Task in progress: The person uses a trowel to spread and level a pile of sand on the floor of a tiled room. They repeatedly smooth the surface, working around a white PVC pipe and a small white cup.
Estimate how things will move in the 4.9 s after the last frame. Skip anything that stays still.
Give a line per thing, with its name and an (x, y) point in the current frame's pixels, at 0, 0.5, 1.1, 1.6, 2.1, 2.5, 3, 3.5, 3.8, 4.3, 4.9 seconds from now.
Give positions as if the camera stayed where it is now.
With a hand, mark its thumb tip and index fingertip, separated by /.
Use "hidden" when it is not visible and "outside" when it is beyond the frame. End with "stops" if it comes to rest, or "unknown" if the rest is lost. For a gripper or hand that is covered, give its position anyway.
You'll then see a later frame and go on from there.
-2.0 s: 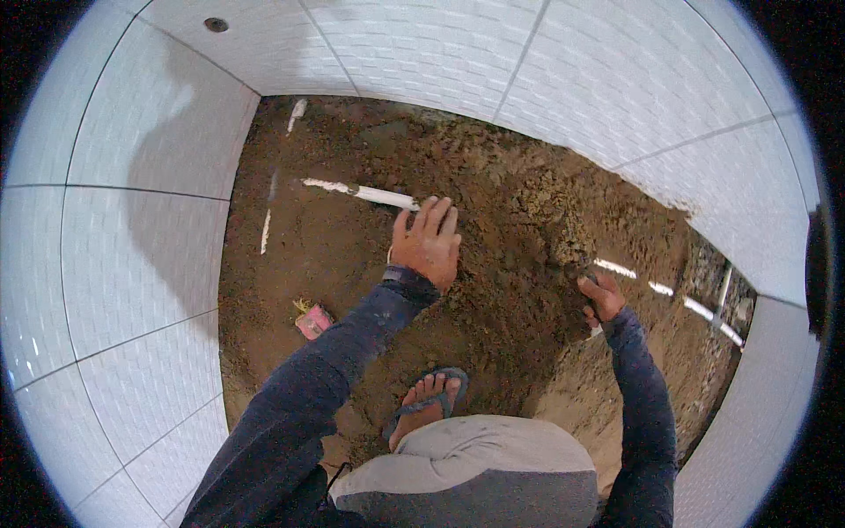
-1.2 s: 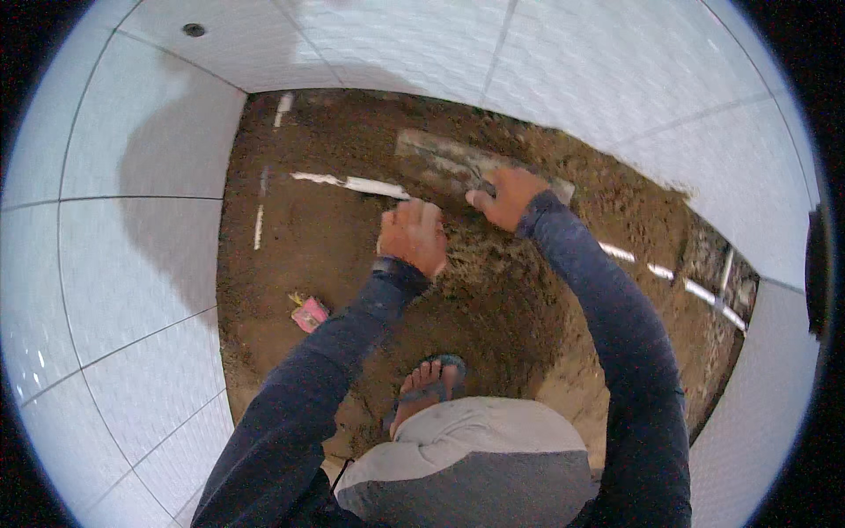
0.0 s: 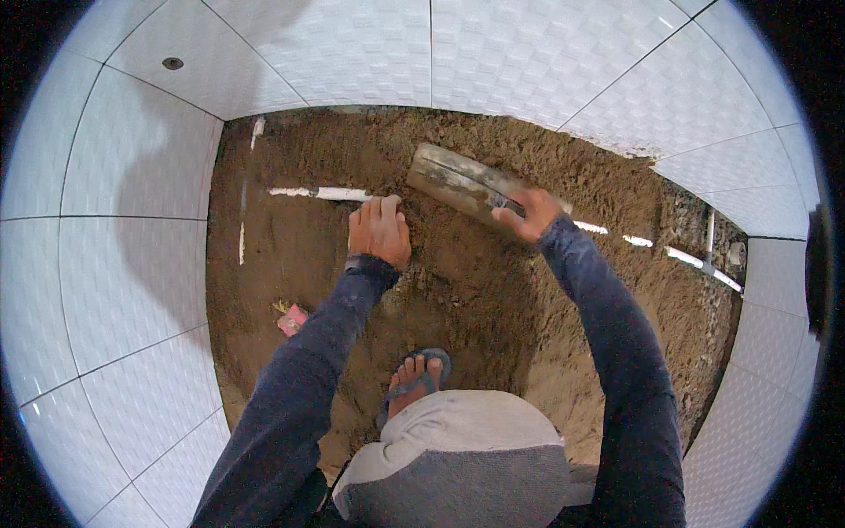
metal trowel: (482, 191) (436, 183) (561, 197) (537, 219) (609, 252) (468, 200) (387, 154) (442, 147) (477, 225) (554, 234) (554, 312)
left hand: (403, 213)/(399, 198) (403, 218)/(401, 212) (394, 219)/(394, 209) (394, 219)/(393, 212) (395, 219)/(393, 204) (399, 218)/(397, 209) (400, 227)/(398, 212) (399, 224)/(398, 210) (395, 212)/(393, 193) (398, 214)/(395, 193) (462, 281)/(457, 253)
right hand: (507, 212)/(512, 201) (436, 182)/(447, 208) (571, 198)/(579, 199) (543, 236)/(554, 230) (613, 247)/(607, 256) (481, 227)/(489, 206) (383, 164)/(403, 150) (436, 155)/(463, 149) (483, 233)/(498, 232) (547, 278)/(557, 265) (539, 341)/(548, 341)

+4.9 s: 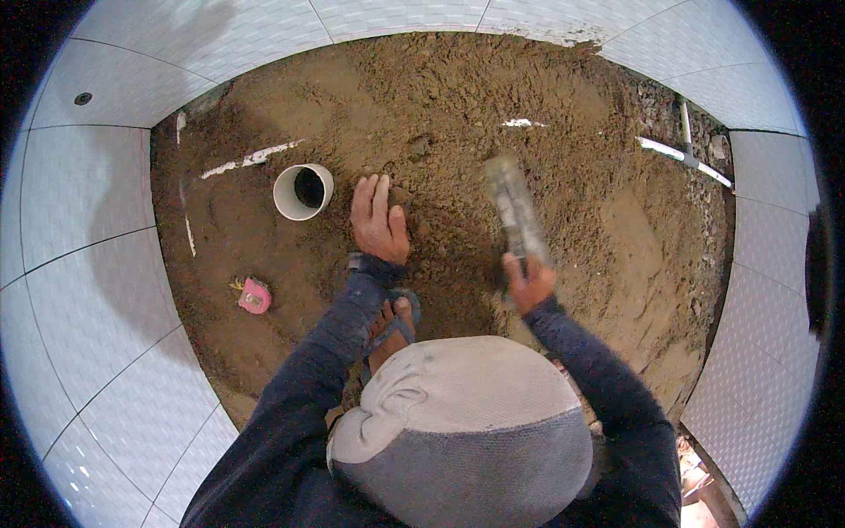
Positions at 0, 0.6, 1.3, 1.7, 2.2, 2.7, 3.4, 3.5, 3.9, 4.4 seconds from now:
metal trowel: (518, 222) (500, 196) (301, 87) (244, 130) (243, 119) (417, 116) (584, 146) (620, 160) (548, 131) (616, 104)
left hand: (398, 207)/(387, 179) (432, 166)/(412, 147) (180, 177)/(177, 184) (215, 217)/(196, 217) (218, 212)/(196, 218) (193, 258)/(188, 251) (274, 292)/(246, 282) stops
right hand: (507, 257)/(520, 256) (491, 221)/(498, 218) (285, 103)/(316, 88) (243, 147)/(260, 131) (244, 130)/(272, 112) (432, 110)/(448, 109) (598, 159)/(602, 171) (622, 157)/(621, 175) (568, 123)/(570, 136) (583, 113)/(591, 117)

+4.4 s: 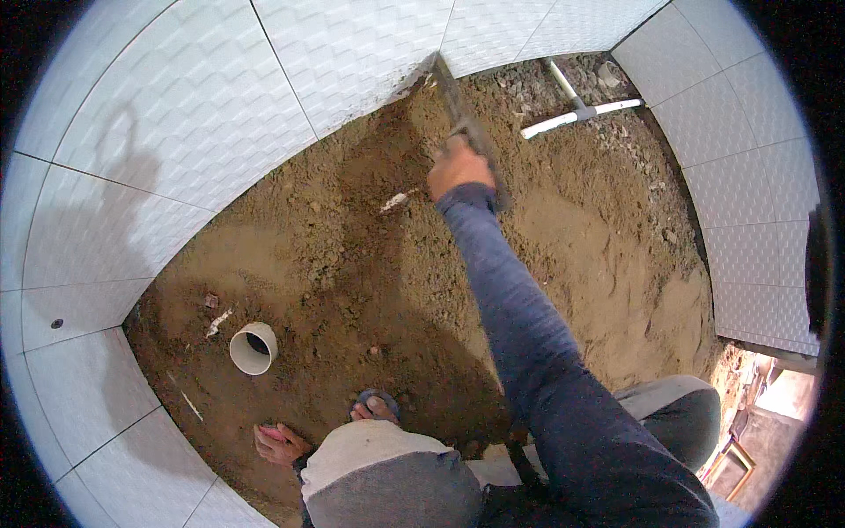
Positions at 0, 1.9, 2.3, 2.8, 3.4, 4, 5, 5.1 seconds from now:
metal trowel: (466, 129) (480, 150) (425, 173) (514, 144) (318, 240) (271, 274) (370, 330) (397, 267)
right hand: (439, 161)/(451, 157) (483, 137)/(495, 147) (455, 148)/(446, 167) (519, 141)/(533, 150) (313, 222)/(323, 236) (265, 268)/(284, 284) (394, 349)/(401, 328) (419, 295)/(432, 279)

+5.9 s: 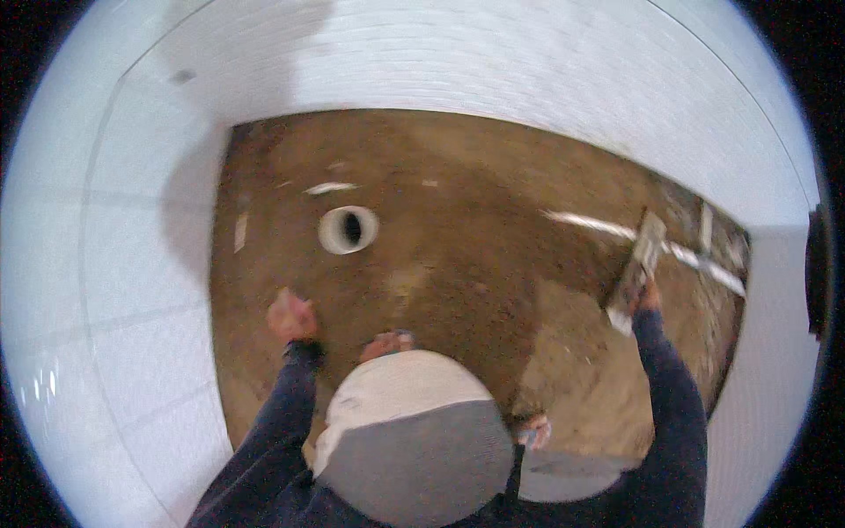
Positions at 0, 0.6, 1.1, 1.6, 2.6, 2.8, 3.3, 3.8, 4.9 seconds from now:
metal trowel: (636, 269) (408, 185) (281, 152) (358, 166) (592, 468) (581, 500) (619, 480) (619, 464) (591, 435)
pink tape measure: (296, 308) (313, 312) (314, 307) (311, 313) hidden hidden hidden hidden hidden
left hand: (318, 297)/(301, 283) (324, 308)/(302, 294) (326, 304)/(304, 289) (320, 308)/(301, 295) (357, 258)/(350, 243) (375, 252)/(371, 237) (356, 285)/(353, 273) (331, 280)/(326, 272) (304, 303)/(299, 293)
right hand: (643, 277)/(638, 270) (412, 187)/(429, 200) (286, 162)/(308, 150) (351, 164)/(381, 156) (576, 472)/(574, 477) (575, 497)/(568, 504) (610, 479)/(608, 485) (607, 463)/(605, 467) (593, 440)/(585, 445)

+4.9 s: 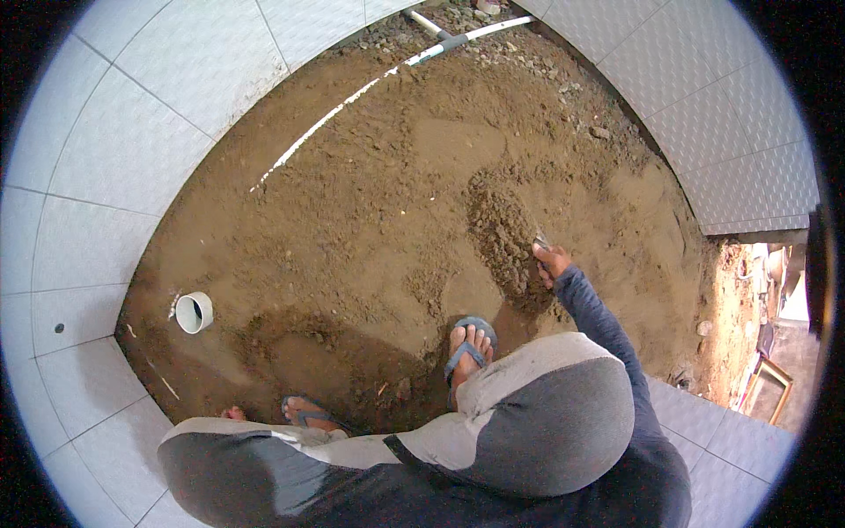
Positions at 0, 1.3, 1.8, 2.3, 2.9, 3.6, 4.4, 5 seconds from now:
metal trowel: (531, 244) (125, 314) (149, 333) (152, 323) (148, 346) (170, 374) (167, 312) (165, 372)
left hand: (246, 398)/(239, 396) (229, 419)/(220, 420) stops
right hand: (535, 245)/(540, 257) (114, 302)/(116, 291) (156, 343)/(155, 317) (154, 332)/(159, 309) (140, 344)/(151, 348) (166, 373)/(168, 356) (158, 314)/(176, 312) (167, 382)/(183, 374)

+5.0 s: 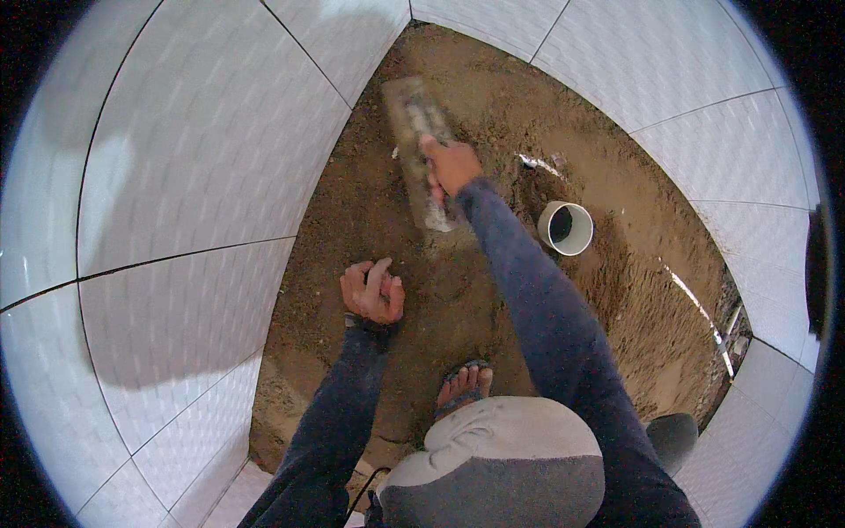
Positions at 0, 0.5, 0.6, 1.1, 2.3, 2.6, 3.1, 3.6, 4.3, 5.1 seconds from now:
metal trowel: (420, 153) (470, 238) (495, 230) (484, 204) (534, 328) (533, 312) (605, 195) (581, 199) (619, 177) (605, 244)
right hand: (411, 164)/(428, 186) (464, 249)/(469, 256) (483, 239)/(477, 247) (472, 208)/(477, 223) (539, 347)/(529, 349) (538, 343)/(542, 336) (613, 219)/(613, 216) (602, 222)/(604, 213) (605, 200)/(615, 192) (614, 253)/(619, 266)

